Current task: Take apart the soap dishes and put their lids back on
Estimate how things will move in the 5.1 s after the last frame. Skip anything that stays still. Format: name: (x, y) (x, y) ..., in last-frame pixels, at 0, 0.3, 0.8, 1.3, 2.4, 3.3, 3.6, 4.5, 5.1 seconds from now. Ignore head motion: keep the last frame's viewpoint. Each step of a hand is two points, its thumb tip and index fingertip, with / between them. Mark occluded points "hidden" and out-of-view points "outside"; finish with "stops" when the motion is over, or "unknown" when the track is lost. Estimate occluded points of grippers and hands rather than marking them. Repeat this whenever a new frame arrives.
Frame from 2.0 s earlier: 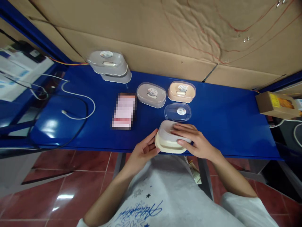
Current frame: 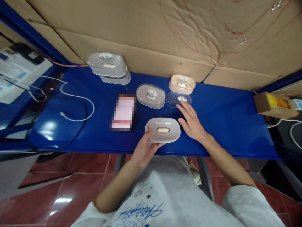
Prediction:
grey slotted soap dish tray: (163, 130) (165, 131) (165, 130) (165, 128) (185, 101) stops
cream soap dish base: (163, 131) (165, 132) (165, 131) (165, 128) (184, 102) stops
clear soap dish lid with sticker: (179, 100) (177, 110) (165, 126) (166, 125) (185, 99) stops
grey slotted soap dish tray: (151, 96) (151, 96) (151, 96) (151, 96) (161, 124) (163, 125) (164, 126) (165, 120) (162, 114)
cream soap dish base: (151, 97) (151, 97) (151, 97) (151, 97) (161, 125) (163, 125) (164, 128) (164, 133) (165, 136)
clear soap dish lid with sticker: (151, 94) (151, 94) (151, 94) (151, 94) (161, 121) (157, 101) (154, 97) stops
left hand: (154, 127)/(159, 123) (156, 128)/(162, 124) (150, 121)/(165, 122) (151, 121)/(164, 120) (159, 134)/(161, 116) (158, 109)/(156, 97) (166, 124)/(163, 106) (167, 122)/(162, 120) (161, 124)/(162, 116)
right hand: (177, 121)/(174, 108) (176, 120)/(178, 105) (169, 139)/(164, 121) (168, 141)/(165, 120) (177, 124)/(173, 116) (170, 136)/(165, 131) (169, 138)/(164, 133) (178, 129)/(174, 123) (178, 144)/(170, 147)

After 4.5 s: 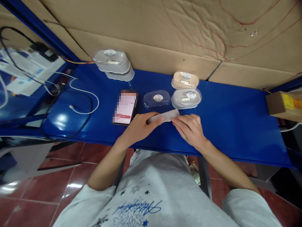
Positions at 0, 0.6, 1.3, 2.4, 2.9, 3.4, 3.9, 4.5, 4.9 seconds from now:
grey slotted soap dish tray: (163, 117) (162, 111) (158, 111) (150, 130) (154, 132) (151, 129) (152, 129) (155, 128) (156, 129)
cream soap dish base: (163, 130) (163, 133) (145, 141) (150, 130) (154, 132) (151, 130) (152, 130) (155, 129) (155, 129)
clear soap dish lid with sticker: (157, 99) (157, 99) (157, 99) (157, 99) (152, 104) (147, 126) (150, 128) (153, 126) (155, 126)
left hand: (165, 119)/(162, 117) (160, 121)/(162, 113) (129, 133)/(147, 130) (137, 126)/(148, 120) (141, 124)/(150, 121) (136, 121)/(151, 120) (137, 125)/(152, 120) (139, 122)/(151, 117) (141, 123)/(149, 115)
right hand: (177, 127)/(171, 119) (176, 142)/(168, 144) (156, 152)/(148, 144) (164, 142)/(156, 138) (155, 112)/(152, 98) (157, 136)/(150, 121) (160, 140)/(153, 126) (162, 139)/(157, 126) (163, 140)/(158, 127)

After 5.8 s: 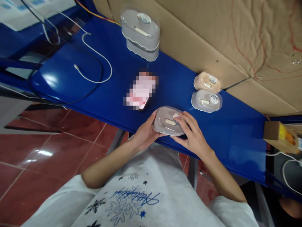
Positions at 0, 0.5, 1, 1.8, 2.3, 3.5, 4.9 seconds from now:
grey slotted soap dish tray: (207, 102) (207, 102) (203, 100) (179, 134) (178, 133) (196, 116) (187, 126)
cream soap dish base: (205, 102) (205, 102) (204, 102) (179, 135) (179, 134) (184, 136) (184, 127)
clear soap dish lid with sticker: (208, 100) (208, 100) (204, 98) (201, 115) (206, 102) stops
grey slotted soap dish tray: (169, 122) (171, 101) (174, 92) stops
cream soap dish base: (170, 122) (173, 102) (173, 93) stops
clear soap dish lid with sticker: (170, 120) (172, 99) (175, 90) stops
left hand: (156, 111)/(165, 109) (159, 116)/(162, 107) (162, 119)/(168, 112) (165, 120)/(178, 124) (164, 120)/(177, 122) (177, 145)/(181, 127) (170, 120)/(175, 119)
right hand: (173, 135)/(176, 117) (175, 114)/(178, 95) (197, 111)/(208, 94) (195, 125)/(201, 107) (177, 150)/(179, 123) (192, 127)/(193, 113) (179, 144)/(175, 134)

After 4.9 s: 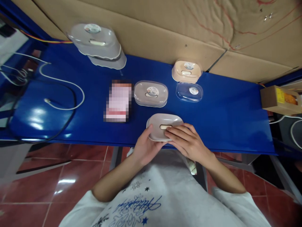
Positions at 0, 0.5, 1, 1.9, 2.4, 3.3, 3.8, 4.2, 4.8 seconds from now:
grey slotted soap dish tray: (164, 127) (167, 129) (166, 129) (191, 79) stops
cream soap dish base: (165, 127) (168, 130) (167, 129) (190, 80) stops
clear soap dish lid with sticker: (190, 91) (186, 102) (168, 126) (192, 76) stops
peach slotted soap dish tray: (186, 73) (186, 73) (186, 73) (186, 73) (196, 85) (180, 132) (166, 134) (165, 131) (182, 114)
cream soap dish base: (186, 73) (186, 73) (186, 73) (186, 73) (196, 86) (179, 133) (166, 133) stops
clear soap dish lid with sticker: (187, 69) (187, 69) (187, 69) (187, 69) (198, 81) (182, 129) (181, 103) (187, 98) (187, 98)
left hand: (154, 123)/(162, 119) (157, 124)/(163, 118) (155, 120)/(169, 120) (159, 124)/(169, 117) (163, 127)/(173, 123) (160, 127)/(167, 120) (151, 130)/(156, 122) (151, 132)/(156, 122) (160, 144)/(157, 127)
right hand: (170, 144)/(163, 135) (184, 112)/(185, 97) (172, 142)/(166, 124) (195, 93)/(187, 76) (201, 91)/(203, 79) (184, 145)/(188, 125) (184, 121)/(184, 104) (169, 147)/(162, 128) (174, 143)/(168, 131)

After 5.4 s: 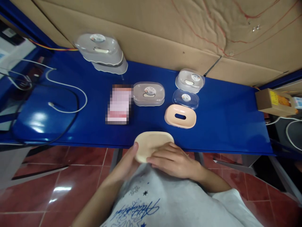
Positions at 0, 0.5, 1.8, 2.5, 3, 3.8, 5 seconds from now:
peach slotted soap dish tray: (180, 117) (167, 126) (160, 132) (161, 134) (161, 133) (160, 132) (168, 126)
cream soap dish base: (153, 146) (156, 138) (160, 132) (161, 134) (161, 133) (161, 132) (168, 125)
clear soap dish lid with sticker: (186, 99) (186, 99) (183, 105) (161, 132) (160, 131) (160, 130) (169, 124)
left hand: (140, 140)/(152, 140) (144, 127)/(159, 127) (146, 125)/(155, 124) (150, 124)/(160, 123) (150, 124)/(159, 120) (150, 125)/(158, 119) (159, 125)/(156, 113)
right hand: (158, 163)/(148, 157) (173, 140)/(166, 132) (180, 117)/(181, 102) (165, 147)/(161, 127) (165, 147)/(160, 129) (165, 146)/(160, 131) (173, 138)/(177, 112)

